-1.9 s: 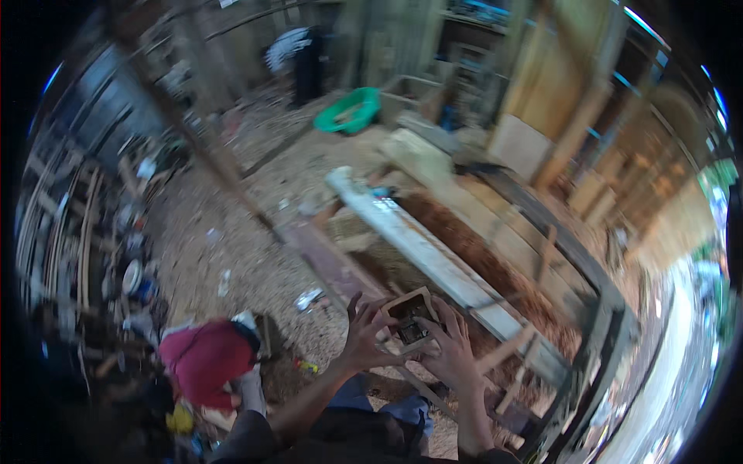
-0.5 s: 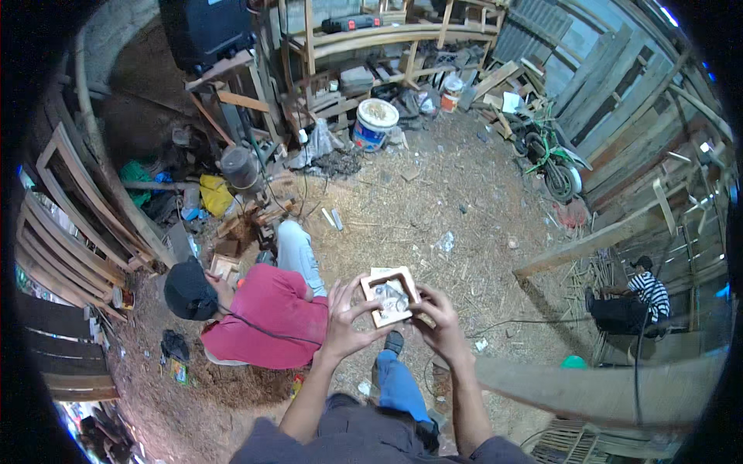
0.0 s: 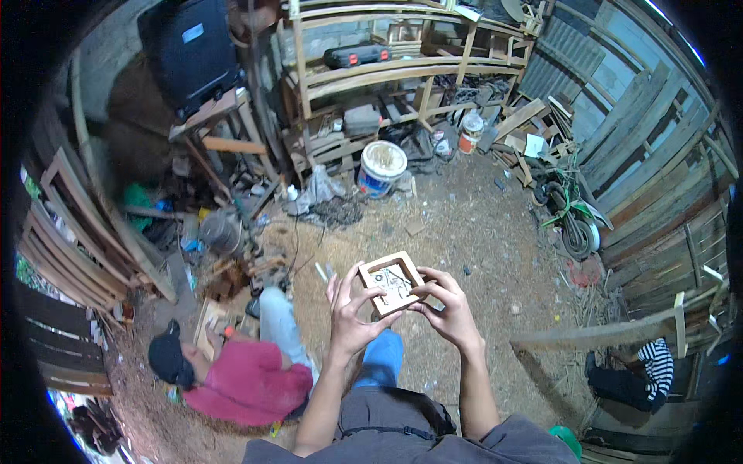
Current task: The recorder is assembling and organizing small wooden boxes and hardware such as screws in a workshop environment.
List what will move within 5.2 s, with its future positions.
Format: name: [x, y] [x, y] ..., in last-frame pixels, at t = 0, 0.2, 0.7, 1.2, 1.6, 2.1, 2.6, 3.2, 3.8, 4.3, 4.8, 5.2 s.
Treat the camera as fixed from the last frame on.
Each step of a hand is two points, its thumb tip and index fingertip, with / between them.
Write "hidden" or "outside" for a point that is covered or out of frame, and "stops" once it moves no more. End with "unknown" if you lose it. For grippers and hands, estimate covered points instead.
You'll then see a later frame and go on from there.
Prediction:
small square wooden box of screws: [391, 284] [411, 204] [452, 112] [438, 81] [420, 74] [406, 70] [401, 63] [402, 63] [407, 53] stops
clear plastic bag of screws: hidden hidden [404, 57] [404, 57] [404, 57] [396, 69] [420, 52] [421, 52] [422, 52] [417, 58] [412, 58] [409, 59]
left hand: [397, 315]/[383, 293] [413, 238]/[401, 215] [453, 136]/[433, 103] [447, 95]/[425, 82] [428, 85]/[408, 76] [415, 79]/[398, 73] [410, 72]/[393, 66] [412, 72]/[386, 62] [430, 61]/[413, 53] [419, 67]/[414, 64] [409, 62]/[403, 62] [412, 62]/[405, 65]
right hand: [413, 305]/[416, 290] [426, 231]/[431, 217] [461, 129]/[462, 121] [451, 79]/[448, 72] [430, 67]/[427, 66] [398, 70]/[397, 69] [420, 52]/[419, 52] [422, 52]/[421, 52] [420, 51]/[419, 51] [416, 58]/[413, 58] stops

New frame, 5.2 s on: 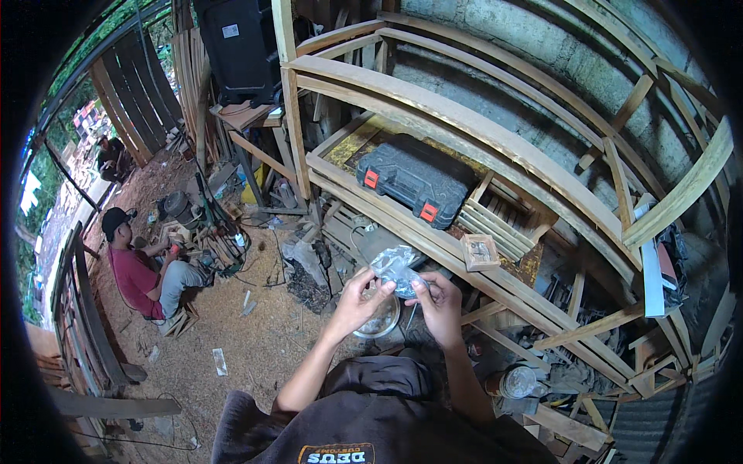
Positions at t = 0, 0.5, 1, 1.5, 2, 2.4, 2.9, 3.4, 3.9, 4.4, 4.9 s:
small square wooden box of screws: [481, 252] [481, 252] [481, 252] [486, 252] [501, 249] stops
clear plastic bag of screws: [397, 274] [433, 255] [476, 228] [465, 226] [488, 230] [494, 229] [495, 228] [502, 235] [531, 270] [530, 279] [522, 279]
left hand: [393, 284]/[387, 274] [430, 262]/[429, 259] [470, 234]/[467, 233] [461, 235]/[456, 233] [478, 236]/[479, 234] [480, 234]/[478, 231] [489, 247]/[485, 234] [492, 255]/[485, 242] [513, 282]/[511, 251] [520, 276]/[515, 275] [511, 279]/[505, 276]
right hand: [416, 281]/[414, 280] [449, 266]/[443, 259] [483, 251]/[484, 247] [486, 252]/[490, 244] [483, 248]/[489, 240] [487, 247]/[495, 244] [489, 244]/[493, 247] [497, 258]/[501, 249] [518, 286]/[522, 285] [516, 298]/[519, 287] [520, 294]/[523, 286]

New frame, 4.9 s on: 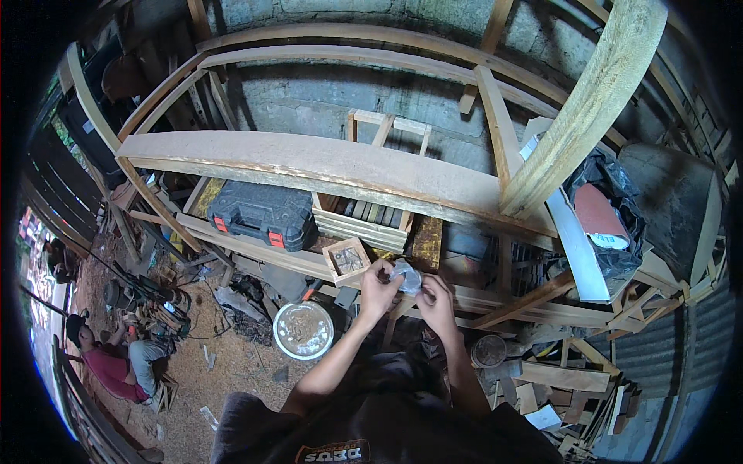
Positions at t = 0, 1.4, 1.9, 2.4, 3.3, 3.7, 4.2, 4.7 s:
clear plastic bag of screws: [406, 277] [408, 277] [408, 277] [408, 274] [409, 270] [379, 263] [332, 270] [335, 267]
left hand: [401, 277]/[391, 276] [392, 286]/[404, 282] [400, 286]/[409, 263] [399, 278]/[402, 257] [399, 274]/[408, 249] [377, 265]/[376, 247] [325, 264]/[326, 255] [329, 263]/[327, 250]
right hand: [419, 290]/[420, 279] [414, 277]/[422, 265] [414, 279]/[411, 271] [410, 269]/[412, 263] [412, 260]/[414, 258] [387, 254]/[386, 249] [344, 272]/[337, 265] [345, 280]/[347, 271]

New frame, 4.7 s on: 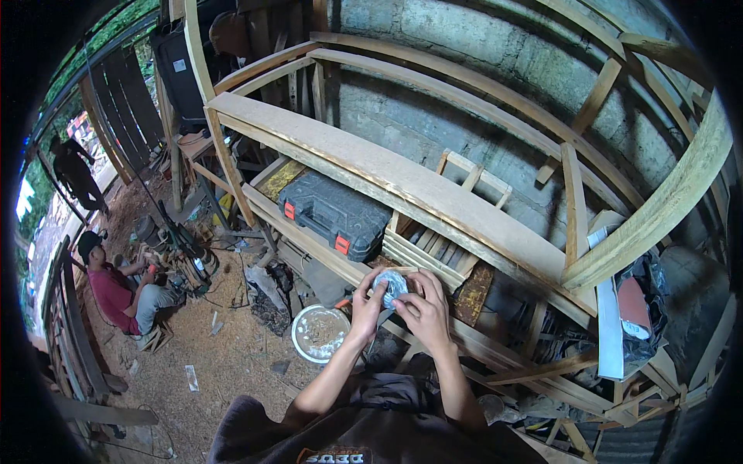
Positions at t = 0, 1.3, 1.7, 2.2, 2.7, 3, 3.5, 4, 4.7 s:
left hand: [385, 281]/[385, 269] [385, 287]/[387, 279] [383, 280]/[386, 271] [380, 266]/[382, 259] [372, 270]/[373, 264] [379, 275]/[380, 268] [386, 281]/[387, 270] [383, 277]/[386, 267] [363, 276]/[365, 269]
right hand: [398, 302]/[402, 295] [391, 289]/[397, 286] [388, 282]/[394, 278] [404, 272]/[407, 270] [415, 275]/[418, 267] [390, 282]/[394, 275] [394, 284]/[398, 277] [403, 280]/[405, 275] [415, 280]/[418, 274]

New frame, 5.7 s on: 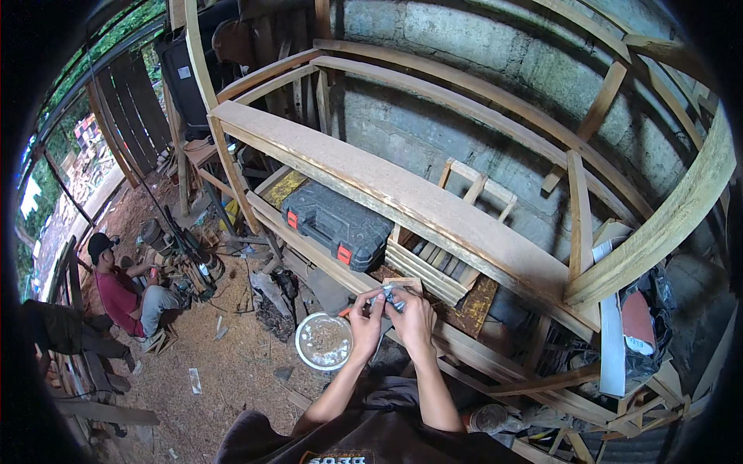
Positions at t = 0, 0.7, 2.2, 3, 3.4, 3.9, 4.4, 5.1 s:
clear plastic bag of screws: [391, 298] [390, 296] [397, 288] stops
left hand: [381, 297]/[382, 292] [374, 290]/[376, 286] [383, 279]/[382, 275] [387, 283]/[385, 277] [390, 277]/[388, 269] [394, 280]/[393, 271] [398, 286]/[388, 261] [393, 285]/[391, 262]
right hand: [385, 302]/[391, 294] [408, 286]/[410, 283] [414, 287]/[416, 281] [396, 286]/[402, 278] [405, 284]/[407, 277] [401, 291]/[407, 284] stops

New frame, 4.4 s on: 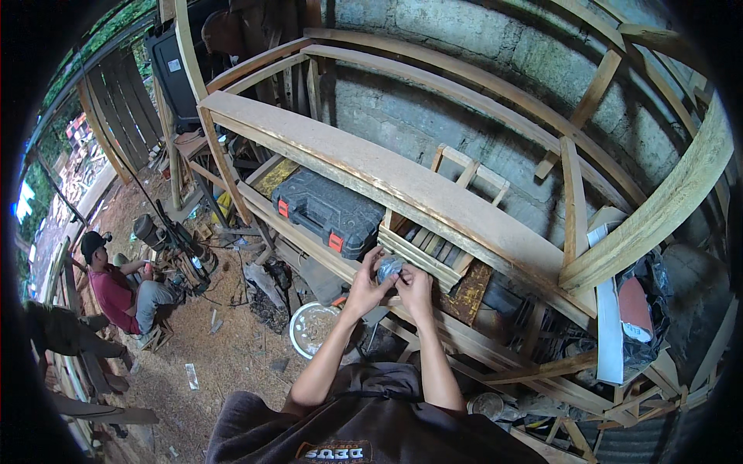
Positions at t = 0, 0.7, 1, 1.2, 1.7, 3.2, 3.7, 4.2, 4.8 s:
clear plastic bag of screws: [389, 269] [390, 272] [388, 270] [387, 270] [385, 271] [380, 270] [372, 271] [406, 274] [402, 275]
left hand: [393, 273]/[382, 248] [388, 272]/[386, 249] [380, 266]/[381, 248] [378, 266]/[380, 247] [378, 266]/[377, 247] [372, 263]/[369, 252] [362, 263]/[358, 255] [396, 268]/[399, 260] [398, 290]/[403, 278]
right hand: [395, 276]/[398, 268] [397, 274]/[399, 270] [404, 272]/[405, 269] [407, 276]/[408, 274] [398, 278]/[400, 271] [408, 272]/[409, 267] [400, 279]/[407, 272] [424, 265]/[424, 260] [424, 267]/[422, 259]

